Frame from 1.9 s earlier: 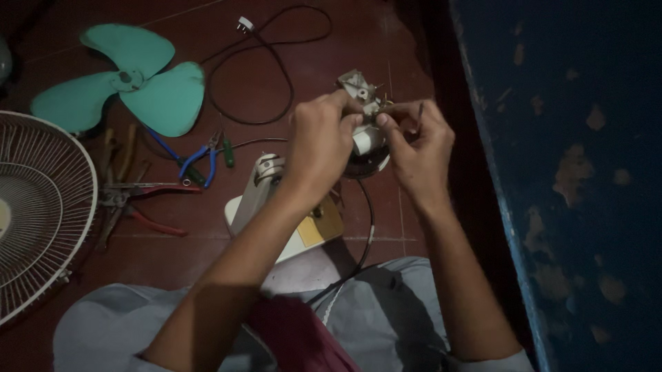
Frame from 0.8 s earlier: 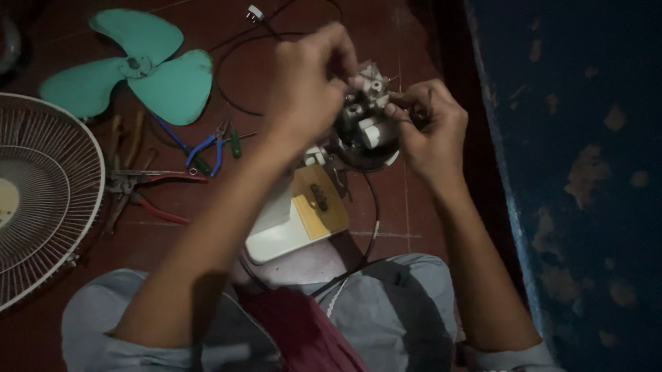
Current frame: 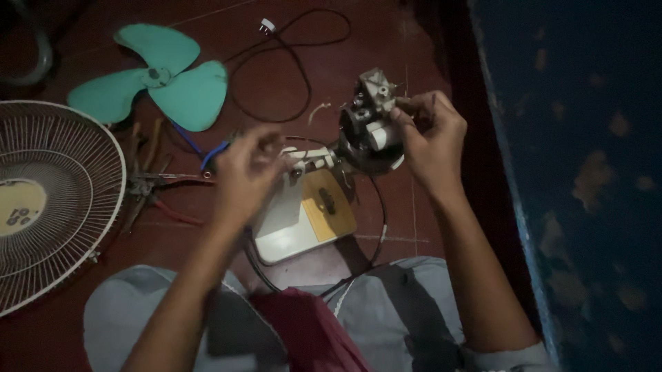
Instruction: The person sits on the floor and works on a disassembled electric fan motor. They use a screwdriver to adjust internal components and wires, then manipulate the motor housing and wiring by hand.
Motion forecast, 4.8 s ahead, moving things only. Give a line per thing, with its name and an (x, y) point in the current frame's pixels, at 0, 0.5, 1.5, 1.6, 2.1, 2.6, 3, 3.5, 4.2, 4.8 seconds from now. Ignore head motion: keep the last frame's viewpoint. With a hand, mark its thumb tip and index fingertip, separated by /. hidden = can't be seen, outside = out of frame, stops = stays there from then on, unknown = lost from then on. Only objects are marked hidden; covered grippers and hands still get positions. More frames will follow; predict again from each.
fan motor with white capacitor on its stand: (372, 127) (371, 128) (370, 128) (368, 129) (367, 128) (361, 131) (359, 133) (364, 128) (374, 129) (376, 130)
left hand: (294, 160)/(279, 131) (272, 165)/(276, 156) (364, 107)/(364, 101) (361, 106)/(362, 100) (359, 123)/(357, 112) (361, 124)/(365, 108) (358, 124)/(361, 118) (363, 128)/(360, 110) (364, 115)/(364, 106) (372, 115)/(371, 109)
right hand: (394, 110)/(398, 109) (392, 110)/(397, 109) (383, 118)/(386, 106) (384, 118)/(385, 109) (382, 117)/(385, 105) (368, 113)/(374, 105) (365, 110)/(372, 105) (365, 112)/(372, 109) (398, 96)/(405, 99) (389, 113)/(391, 109)

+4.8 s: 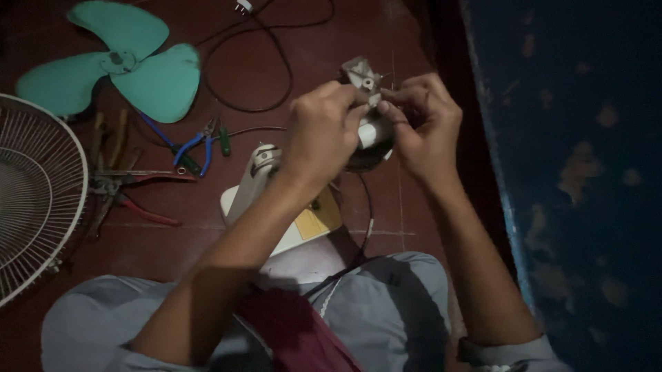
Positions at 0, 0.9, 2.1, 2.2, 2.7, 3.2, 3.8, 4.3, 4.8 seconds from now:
green-handled screwdriver: hidden (428, 108) (428, 109) (428, 109) (427, 110) (420, 108) (400, 117) (398, 129) (399, 132)
left hand: (365, 105)/(364, 99) (354, 106)/(359, 98) (362, 107)/(365, 103) (362, 107)/(364, 102) (354, 105)/(354, 100) (361, 106)/(360, 96) (360, 102)/(358, 93) (356, 98)/(358, 89) (362, 98)/(367, 82)
right hand: (383, 104)/(385, 99) (383, 103)/(384, 102) (382, 104)/(386, 105) (382, 103)/(387, 102) (381, 104)/(385, 101) (378, 104)/(384, 100) (396, 136)/(398, 109) (400, 136)/(399, 121) (396, 138)/(398, 124)

